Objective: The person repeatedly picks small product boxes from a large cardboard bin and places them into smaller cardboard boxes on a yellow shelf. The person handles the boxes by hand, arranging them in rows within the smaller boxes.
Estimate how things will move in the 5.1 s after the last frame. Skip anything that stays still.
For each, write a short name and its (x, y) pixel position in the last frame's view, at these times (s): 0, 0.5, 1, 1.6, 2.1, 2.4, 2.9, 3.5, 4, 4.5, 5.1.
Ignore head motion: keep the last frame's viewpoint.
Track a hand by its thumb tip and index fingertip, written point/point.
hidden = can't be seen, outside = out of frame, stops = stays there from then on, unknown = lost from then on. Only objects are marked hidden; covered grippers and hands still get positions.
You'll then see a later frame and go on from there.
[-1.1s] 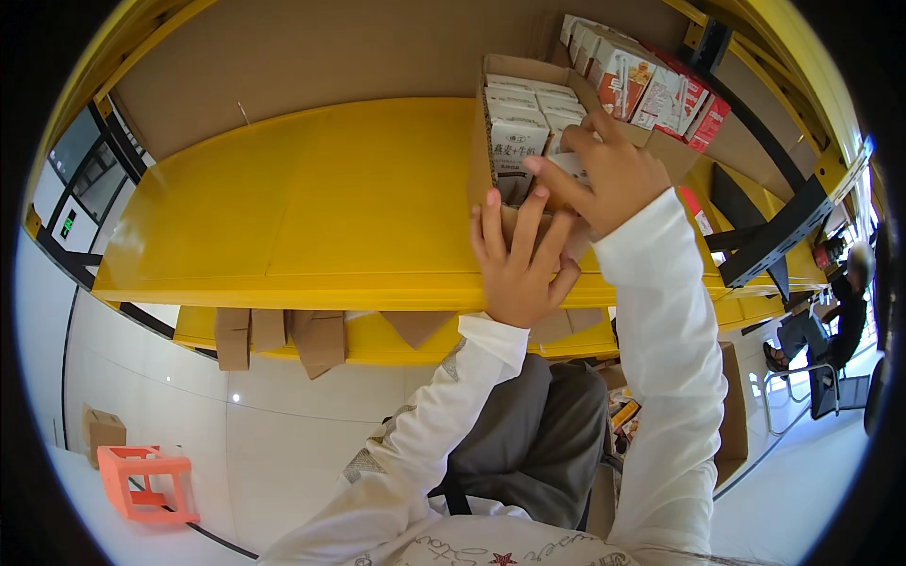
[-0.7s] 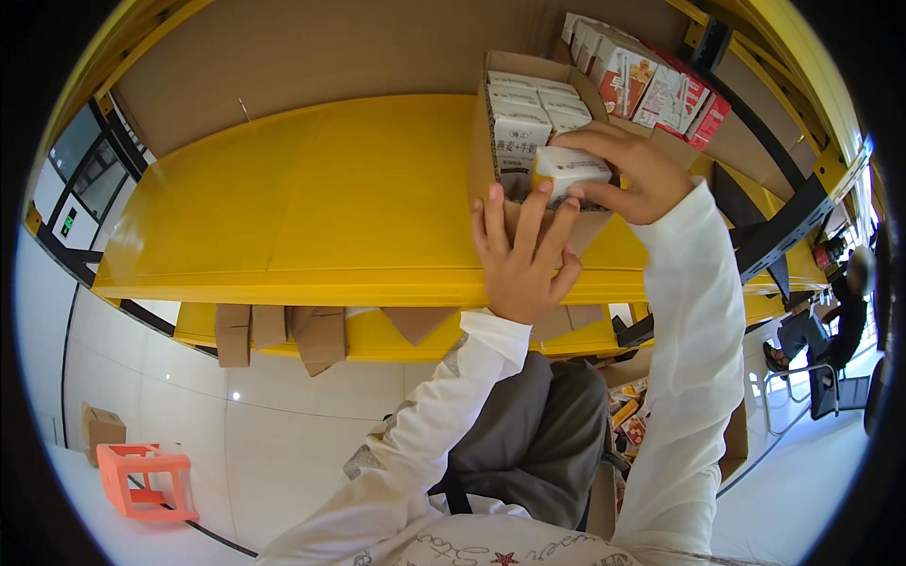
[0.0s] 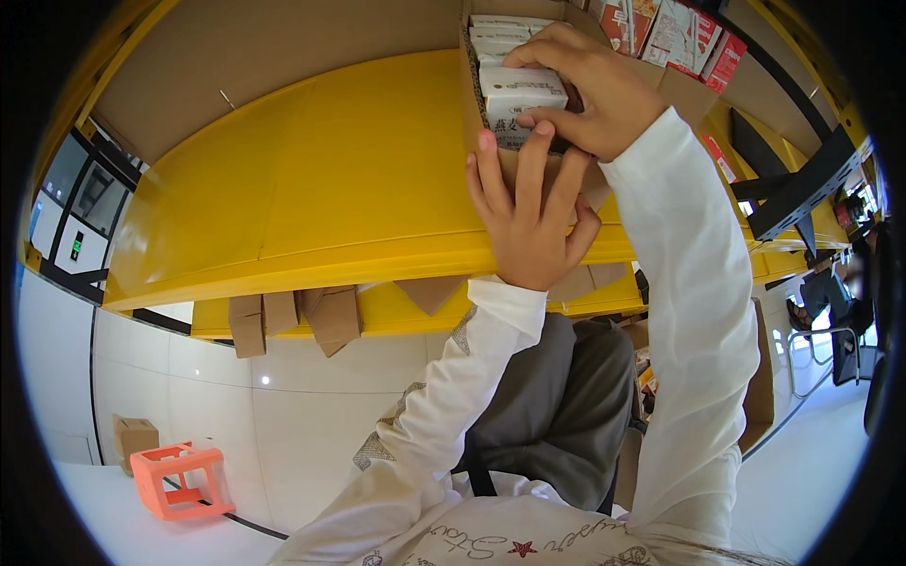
white and yellow oat milk carton: hidden hidden hidden hidden (628, 401) (628, 401) (611, 405) (684, 398) (728, 348) (699, 339) (672, 53)
left hand: (574, 197)/(582, 151) (571, 195)/(575, 150) (571, 196)/(572, 150) (574, 194)/(566, 140) (567, 180)/(526, 117) (493, 160)/(458, 112) (463, 145)/(417, 96) (566, 170)/(531, 113) (569, 197)/(559, 144) (566, 198)/(574, 153) (572, 200)/(576, 155)
right hand: (537, 116)/(515, 62) (536, 112)/(534, 61) (533, 102)/(518, 60) (657, 161)/(635, 128) (706, 360)/(700, 356) (629, 399)/(629, 405) (590, 412)/(597, 421) (665, 415)/(668, 400) (718, 348)/(713, 300) (733, 340)/(696, 254) (739, 86)/outside

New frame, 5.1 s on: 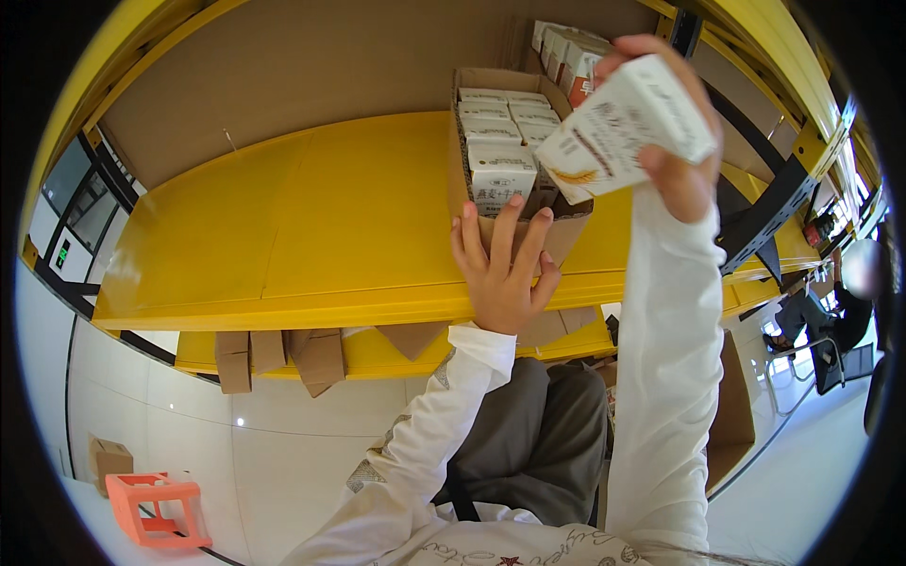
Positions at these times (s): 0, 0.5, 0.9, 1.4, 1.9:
white and yellow oat milk carton: (623, 130) (583, 119) (590, 124) (579, 126) (563, 185)
right hand: (669, 158)/(645, 41) (603, 111)/(556, 33) (625, 98)/(555, 29) (606, 101)/(563, 43) (580, 188)/(561, 160)

